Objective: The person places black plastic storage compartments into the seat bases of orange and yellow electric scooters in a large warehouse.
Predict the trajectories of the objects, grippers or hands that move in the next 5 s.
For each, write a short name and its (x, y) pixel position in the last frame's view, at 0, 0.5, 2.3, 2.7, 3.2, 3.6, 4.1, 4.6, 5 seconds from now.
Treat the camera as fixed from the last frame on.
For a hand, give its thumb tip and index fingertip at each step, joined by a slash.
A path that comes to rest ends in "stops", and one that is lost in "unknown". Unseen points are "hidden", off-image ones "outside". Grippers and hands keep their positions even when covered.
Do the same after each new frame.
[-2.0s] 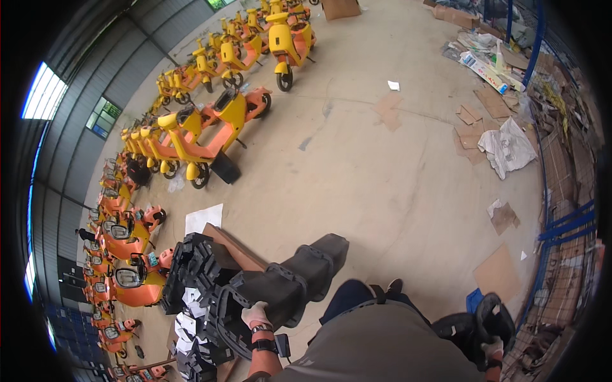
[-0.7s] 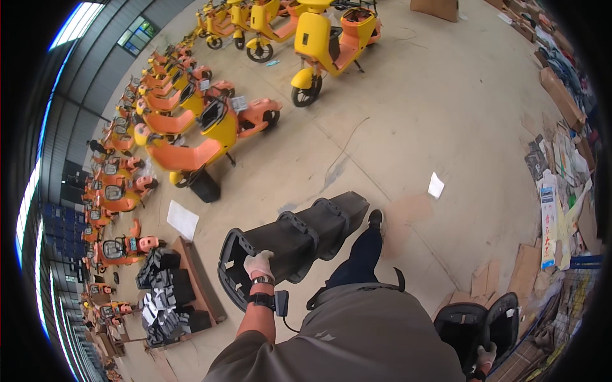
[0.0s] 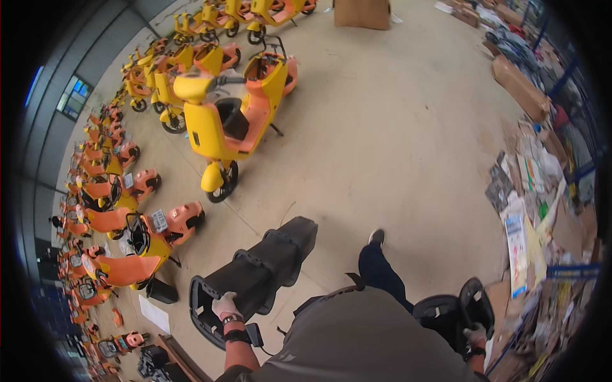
stack of black plastic storage compartments: (253, 277) (273, 222) (314, 62) (299, 22) (295, 30) (288, 26) (298, 28) (296, 26) (297, 22)
black plastic storage compartment: (440, 320) (476, 226) (383, 38) (387, 48) (397, 36) (387, 27) (368, 22) (368, 24) (370, 32)
black plastic storage compartment: (477, 306) (511, 208) (391, 41) (393, 51) (412, 37) (411, 34) (383, 40) (372, 43) (373, 49)
left hand: (237, 292)/(231, 292) (262, 231)/(256, 238) (321, 58)/(319, 63) (311, 15)/(305, 18) (293, 21)/(290, 21) (302, 25)/(299, 23) (312, 29)/(311, 27) (308, 28)/(302, 24) (304, 24)/(299, 19)
right hand: (466, 334)/(473, 326) (507, 223)/(512, 214) (392, 28)/(390, 26) (399, 36)/(398, 34) (404, 21)/(403, 19) (393, 14)/(390, 12) (374, 16)/(372, 13) (371, 19)/(368, 17) (374, 27)/(372, 24)

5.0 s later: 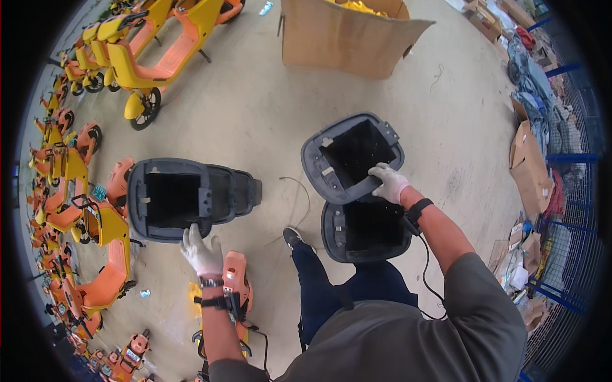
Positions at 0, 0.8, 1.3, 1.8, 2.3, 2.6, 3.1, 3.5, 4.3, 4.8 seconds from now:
black plastic storage compartment: (367, 227) (360, 206) (352, 211) (343, 205) (279, 306) (263, 368) outside outside (178, 284) (241, 281)
black plastic storage compartment: (352, 158) (405, 123) stops
black cable with blue connector: hidden hidden hidden hidden hidden hidden hidden hidden (235, 332) (246, 319)
left hand: (213, 240)/(194, 225) (270, 326)/(258, 318) (289, 327)/(276, 322) (307, 329)/(298, 327) (304, 341)/(308, 338) outside/(303, 375) outside outside (245, 340)/(246, 337) (248, 314)/(252, 310)
right hand: (376, 193)/(371, 173) (392, 203)/(397, 188) (337, 221)/(340, 205) (369, 206)/(364, 201) (319, 302)/(315, 297) (297, 378)/(302, 372) outside/(282, 376) outside (158, 291)/(161, 275) (226, 285)/(232, 277)

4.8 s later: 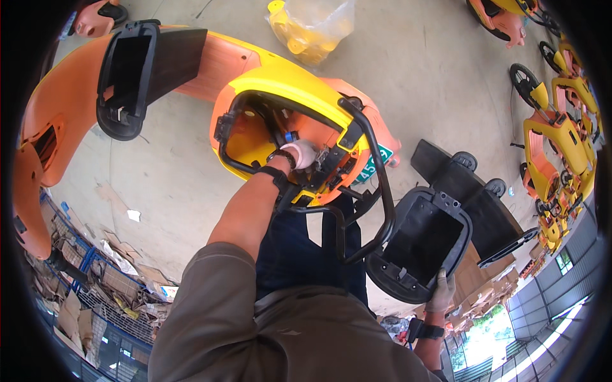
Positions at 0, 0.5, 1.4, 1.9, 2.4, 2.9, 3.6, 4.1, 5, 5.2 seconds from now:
black plastic storage compartment: (421, 244) (431, 233) (350, 293) (291, 202) (288, 203) (279, 209) (270, 228) (281, 203) (246, 212) (244, 216)
black cable with blue connector: (291, 138) (286, 154) (257, 217) (274, 209) (268, 219) (261, 218) (271, 226) (281, 230) (252, 249) (248, 254)
left hand: (313, 157)/(313, 157) (283, 151)/(279, 136) (268, 221)/(261, 206) (272, 222)/(275, 214) (276, 230)/(272, 228) (264, 228)/(264, 223) (264, 230)/(262, 220) (245, 221)/(257, 213) (254, 255)/(255, 241) (245, 257)/(251, 247)
right hand: (443, 270)/(441, 265) (456, 262)/(456, 254) (469, 352)/(490, 310) (366, 236)/(375, 201) (361, 240)/(363, 208) (343, 252)/(346, 218) (325, 275)/(337, 245) (320, 259)/(344, 216) (270, 272)/(282, 243) (274, 274)/(283, 245)

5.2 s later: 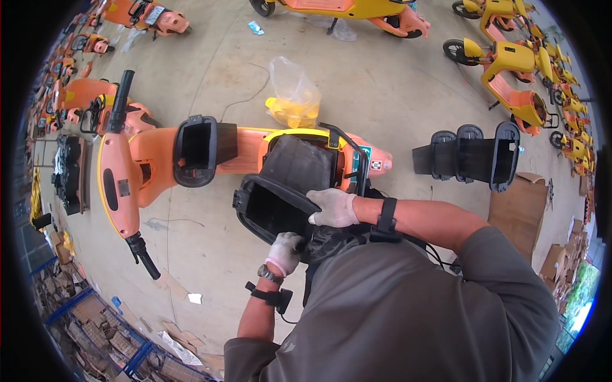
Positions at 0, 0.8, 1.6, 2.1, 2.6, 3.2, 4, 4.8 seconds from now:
black plastic storage compartment: (287, 194) (307, 166) stops
black plastic storage compartment: hidden hidden (468, 268) (468, 268) (468, 268) (450, 267) (497, 239) (535, 140)
black cable with blue connector: (299, 244) (317, 231) hidden hidden hidden hidden hidden hidden
left hand: (298, 252)/(301, 241) (316, 239)/(319, 230) (262, 255)/(258, 254) (433, 159)/(429, 150) (405, 167)/(400, 163) (478, 229)/(475, 226) (488, 230)/(480, 227) (531, 143)/(526, 140)
right hand: (313, 220)/(315, 205) (365, 132)/(363, 116) (477, 210)/(475, 210) (484, 188)/(476, 187) (449, 293)/(444, 297) (449, 278)/(452, 281) (491, 253)/(493, 247) (548, 146)/(549, 142)

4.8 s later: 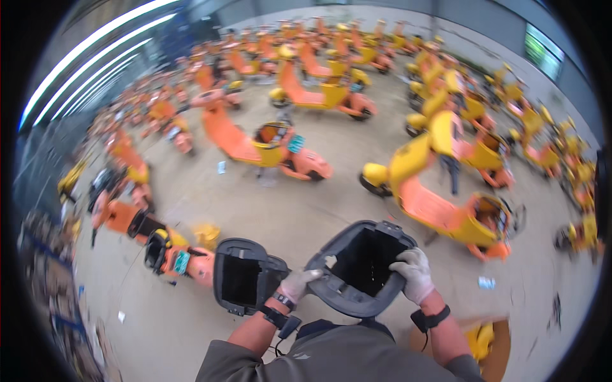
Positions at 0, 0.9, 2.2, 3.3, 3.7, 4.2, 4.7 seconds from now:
black plastic storage compartment: (361, 268) (341, 157) (356, 131) (313, 100) (267, 107) (265, 123) (268, 127)
black cable with blue connector: hidden hidden hidden (264, 151) (271, 147) (280, 142) (273, 141)
left hand: (320, 270)/(328, 268) (341, 167)/(340, 167) (272, 156)/(271, 157) (269, 149)/(270, 152) (275, 145)/(275, 146) (277, 149)/(278, 146) (272, 147)/(271, 147)
right hand: (403, 273)/(397, 266) (374, 158)/(368, 160) (365, 121)/(367, 125) (325, 88)/(326, 89) (280, 93)/(281, 92) (268, 104)/(268, 104) (273, 108)/(273, 109)

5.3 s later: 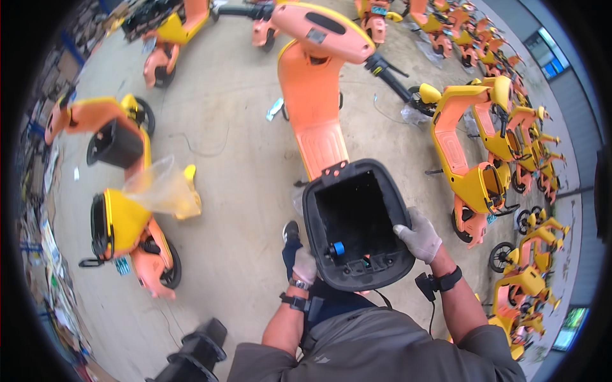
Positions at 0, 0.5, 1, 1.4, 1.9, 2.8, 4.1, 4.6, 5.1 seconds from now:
stack of black plastic storage compartments: (194, 355) (194, 355) (194, 355) (194, 355) (194, 355) (194, 355) outside outside (483, 341)
black plastic storage compartment: (359, 225) (346, 231) (352, 225) (349, 225) (352, 215) (356, 210) stops
black cable with blue connector: (337, 249) (320, 252) (305, 252) (291, 251) (306, 238) (272, 246) hidden hidden hidden
left hand: (324, 254)/(326, 247) (316, 239)/(314, 238) (310, 259)/(307, 253) (303, 259)/(300, 250) (318, 246)/(321, 239) (270, 320)/(260, 313) outside/(195, 377) outside (494, 381)/(489, 381)
right hand: (399, 227)/(402, 216) (379, 243)/(387, 228) (361, 249)/(367, 239) (360, 238)/(365, 228) (384, 220)/(387, 208) (346, 259)/(341, 255) (342, 372)/(343, 366) (362, 367)/(358, 366) (402, 357)/(398, 354)

